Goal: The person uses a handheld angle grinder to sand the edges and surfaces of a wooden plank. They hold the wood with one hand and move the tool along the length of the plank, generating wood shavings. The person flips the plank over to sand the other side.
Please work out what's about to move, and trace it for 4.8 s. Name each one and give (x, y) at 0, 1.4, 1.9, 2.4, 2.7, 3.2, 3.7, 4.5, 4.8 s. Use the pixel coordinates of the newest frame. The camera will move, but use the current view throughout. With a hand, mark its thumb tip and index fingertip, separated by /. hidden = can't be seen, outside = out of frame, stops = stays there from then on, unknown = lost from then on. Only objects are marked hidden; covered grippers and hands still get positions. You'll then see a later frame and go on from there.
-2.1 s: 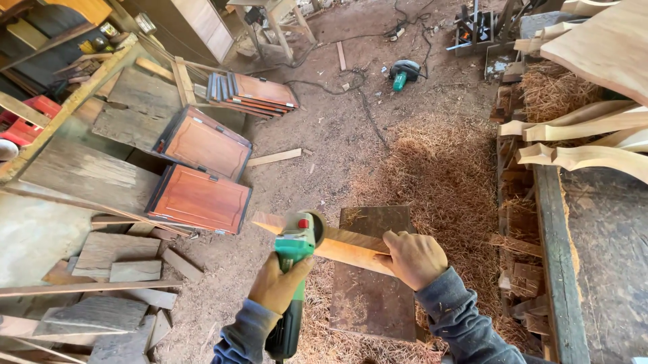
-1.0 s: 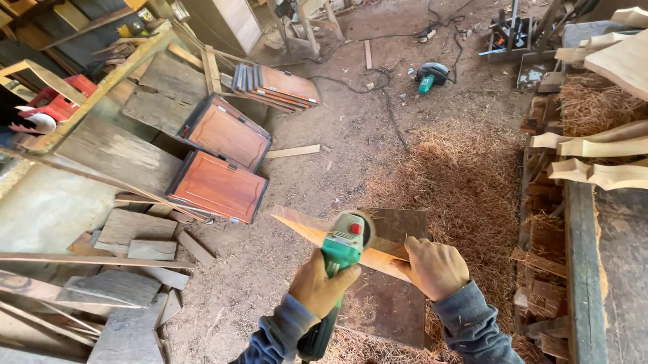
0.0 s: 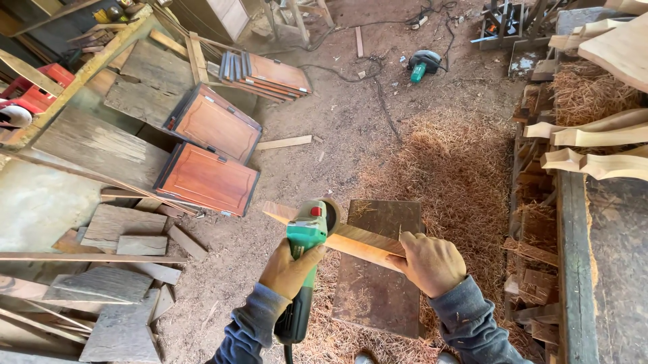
left hand: (322, 250)/(314, 244) (373, 273)/(360, 265) (380, 276)/(354, 264) (346, 275)/(330, 269) (336, 275)/(326, 266) (321, 275)/(308, 270) (328, 275)/(317, 265) (341, 286)/(331, 275) (325, 285)/(312, 280)
right hand: (388, 258)/(412, 248) (420, 258)/(440, 239) (409, 253)/(426, 231) (412, 251)/(426, 227) (414, 250)/(425, 225) (413, 250)/(424, 223) (372, 258)/(389, 235) stops

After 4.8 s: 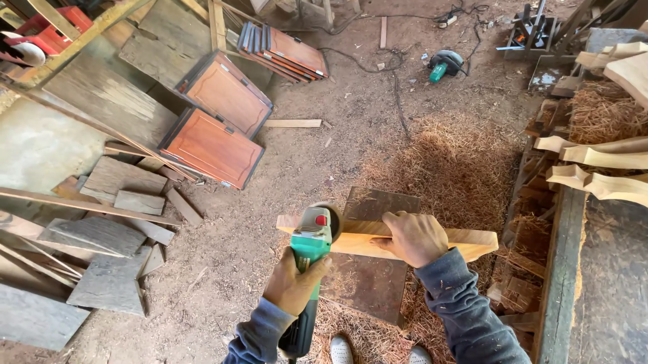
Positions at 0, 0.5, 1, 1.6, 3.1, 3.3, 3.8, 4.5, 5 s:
left hand: (327, 262)/(315, 256) (311, 259)/(292, 255) (293, 259)/(271, 261) (296, 257)/(280, 258) (302, 261)/(285, 254) (291, 259)/(276, 257) (292, 258)/(281, 253) (311, 264)/(301, 253) (340, 263)/(330, 252)

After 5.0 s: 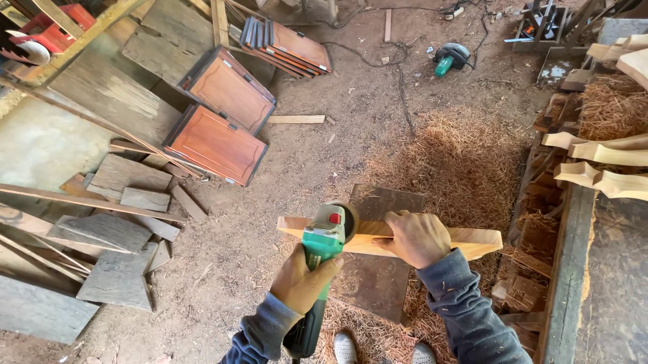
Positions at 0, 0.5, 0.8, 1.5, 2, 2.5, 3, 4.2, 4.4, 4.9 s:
left hand: (338, 262)/(328, 251) (342, 265)/(324, 252) (317, 257)/(300, 247) (289, 249)/(280, 240) (279, 244)/(279, 243) (268, 246)/(273, 250) (277, 251)/(281, 249) (267, 249)/(286, 253) (266, 249)/(288, 258) (268, 251)/(290, 260)
right hand: (372, 245)/(399, 230) (375, 242)/(398, 224) (376, 242)/(401, 226) (379, 242)/(404, 227) (382, 245)/(406, 226) (341, 228)/(354, 212) (319, 236)/(330, 219) (318, 238)/(333, 220) stops

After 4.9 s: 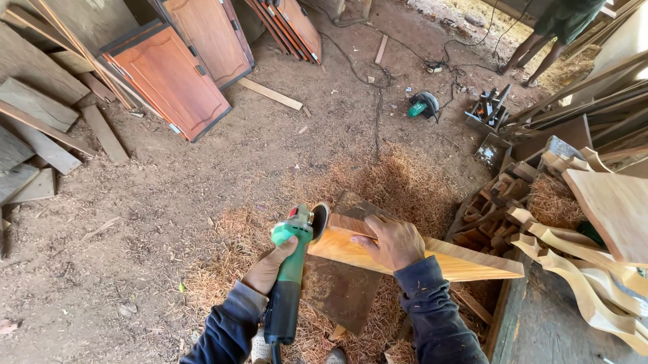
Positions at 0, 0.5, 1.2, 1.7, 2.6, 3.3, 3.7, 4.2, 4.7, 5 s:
left hand: (291, 239)/(303, 253) (318, 246)/(311, 240) (294, 240)/(303, 256) (319, 252)/(314, 249) (299, 246)/(310, 247) (308, 248)/(321, 257) (248, 271)/(260, 279) (200, 288)/(218, 303) (258, 265)/(261, 266) (343, 273)/(336, 263)
right hand: (353, 239)/(370, 224) (351, 240)/(371, 230) (355, 240)/(372, 226) (355, 242)/(374, 226) (364, 243)/(382, 231) (365, 243)/(388, 234) (366, 219)/(393, 220) (439, 210)/(442, 203) (427, 264)/(425, 249) (431, 263)/(426, 247)

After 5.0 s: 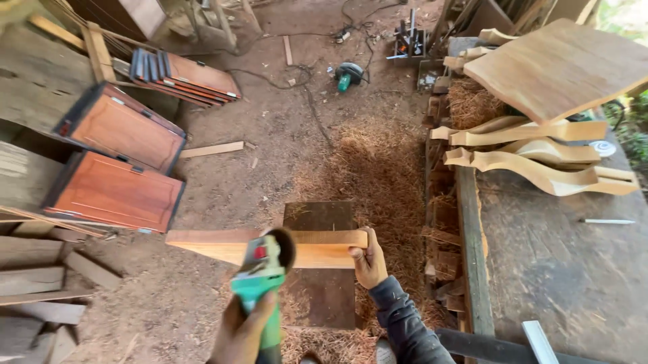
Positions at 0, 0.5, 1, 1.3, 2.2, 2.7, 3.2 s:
left hand: (267, 310)/(270, 299) (335, 280)/(321, 275) (335, 280)/(324, 273) (332, 288)/(318, 280) (317, 286)/(304, 275) (292, 285)/(274, 279) (264, 279)/(249, 276)
right hand: (351, 251)/(352, 234) (349, 252)/(349, 236) (347, 254)/(346, 239) (343, 254)/(345, 240) (341, 257)/(344, 241) stops

